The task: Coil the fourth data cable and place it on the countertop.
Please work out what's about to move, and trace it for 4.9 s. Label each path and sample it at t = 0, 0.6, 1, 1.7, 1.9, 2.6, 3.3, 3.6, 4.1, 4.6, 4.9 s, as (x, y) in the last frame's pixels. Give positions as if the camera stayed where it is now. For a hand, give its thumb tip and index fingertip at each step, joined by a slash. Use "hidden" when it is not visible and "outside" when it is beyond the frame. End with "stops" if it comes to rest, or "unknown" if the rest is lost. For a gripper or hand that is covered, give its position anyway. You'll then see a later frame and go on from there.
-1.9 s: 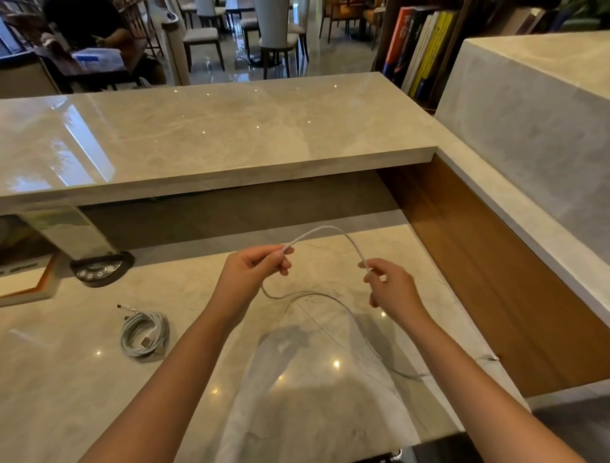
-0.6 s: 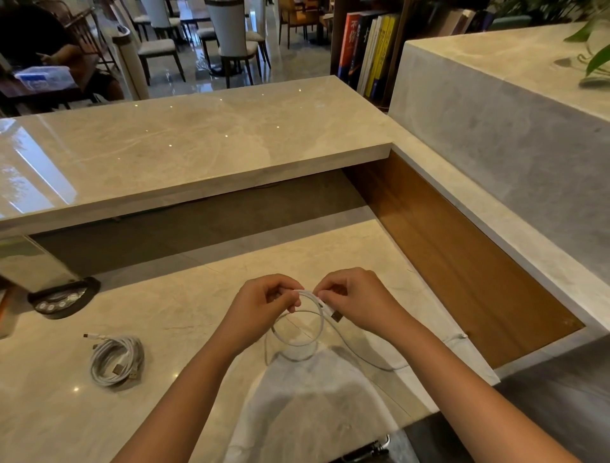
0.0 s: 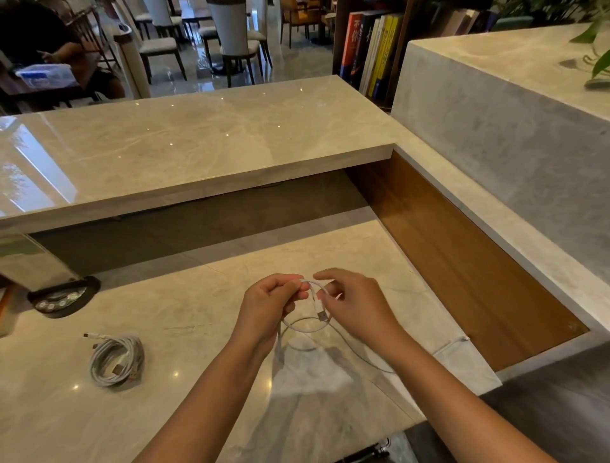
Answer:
white data cable: (307, 310) (307, 302) (275, 271) (240, 285) (246, 299) (246, 284) (249, 300) (263, 314) (248, 296) (234, 278) (259, 290)
left hand: (297, 281)/(305, 280) (302, 277)/(316, 283) (259, 244)/(269, 244) (220, 262)/(227, 270) (234, 283)/(245, 293) (234, 271)/(250, 264) (230, 281)/(240, 287) (249, 302)/(263, 306) (241, 288)/(256, 282) (217, 279)/(224, 269) (236, 286)/(249, 278)
right hand: (318, 290)/(311, 274) (331, 252)/(317, 253) (271, 333)/(269, 351) (310, 323)/(327, 326) (302, 275)/(308, 282) (245, 293)/(253, 307) (312, 288)/(329, 293) (289, 262)/(279, 278) (264, 327)/(247, 285) (298, 300)/(299, 303) (306, 292)/(306, 291)

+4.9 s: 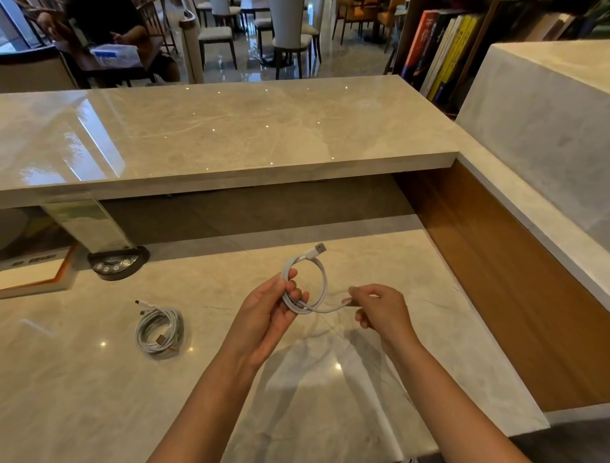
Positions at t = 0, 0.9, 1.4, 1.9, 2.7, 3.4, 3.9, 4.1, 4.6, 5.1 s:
white data cable: (305, 284) (320, 302) (327, 306) (331, 296) (332, 315) (330, 305) (315, 306) (306, 307) (289, 312) (174, 319)
left hand: (286, 277)/(300, 271) (302, 291)/(312, 288) (313, 294)/(320, 288) (312, 286)/(325, 283) (310, 295)/(329, 291) (314, 299)/(332, 300) (295, 291)/(316, 294) (287, 295)/(306, 296) (270, 311)/(280, 309) (145, 331)/(147, 327)
right hand: (350, 293)/(349, 292) (334, 300)/(340, 275) (337, 283)/(332, 282) (394, 258)/(377, 252) (334, 297)/(324, 273) (333, 277)/(339, 284) (325, 288)/(327, 287) (320, 295)/(320, 294) (308, 298)/(307, 303) (185, 301)/(184, 300)

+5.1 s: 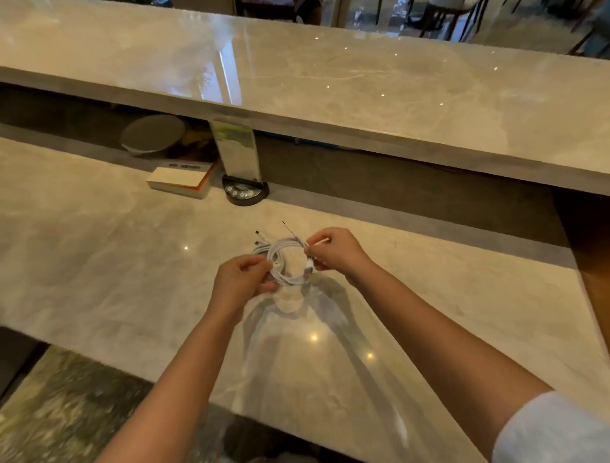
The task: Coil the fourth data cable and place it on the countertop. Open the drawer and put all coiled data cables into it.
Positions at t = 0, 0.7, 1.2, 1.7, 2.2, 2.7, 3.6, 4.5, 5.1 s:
white data cable: (290, 262) (266, 261) (273, 265) stops
wooden drawer with metal handle: hidden hidden outside outside outside (433, 459) outside outside outside
left hand: (266, 261)/(268, 259) (249, 263)/(249, 263) (261, 261)/(264, 261) (369, 397)/(362, 369) outside/(434, 419) (424, 457)/(422, 412) outside/(420, 421) outside (259, 381)/(248, 361)
right hand: (303, 249)/(303, 248) (283, 255)/(282, 254) (294, 264)/(298, 257) (422, 398)/(426, 368) outside outside outside outside (328, 386)/(340, 360)

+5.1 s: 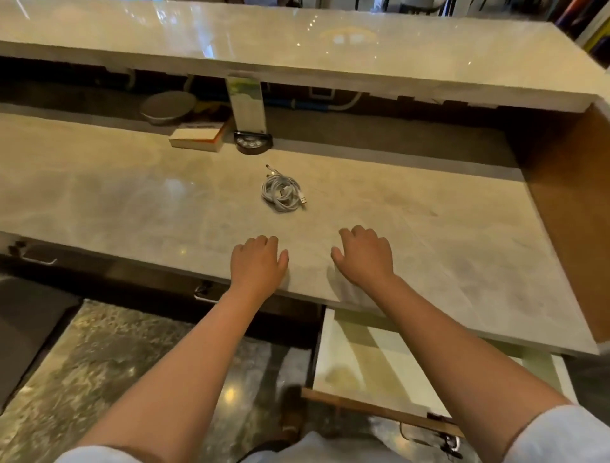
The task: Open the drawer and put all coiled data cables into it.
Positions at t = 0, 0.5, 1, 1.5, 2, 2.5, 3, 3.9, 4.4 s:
white data cable: (283, 190) (283, 190) (283, 184) (281, 193) (301, 199) (387, 297) (385, 359) (380, 365) (395, 374)
bunch of coiled white cables: (282, 193) (282, 193) (283, 187) (281, 194) (301, 201) (387, 300) (385, 362) (380, 367) (395, 377)
left hand: (284, 246)/(272, 242) (273, 189)/(261, 189) (268, 179)/(269, 185) (268, 190)/(268, 196) (288, 196)/(286, 200) (369, 296)/(362, 294) (373, 354)/(371, 350) (369, 356)/(356, 348) (391, 447)/(391, 394)
right hand: (335, 244)/(343, 234) (302, 186)/(307, 179) (291, 173)/(293, 173) (287, 183)/(290, 190) (309, 190)/(312, 195) (402, 297)/(406, 295) (398, 362)/(395, 357) (394, 364)/(396, 362) (447, 441)/(456, 405)

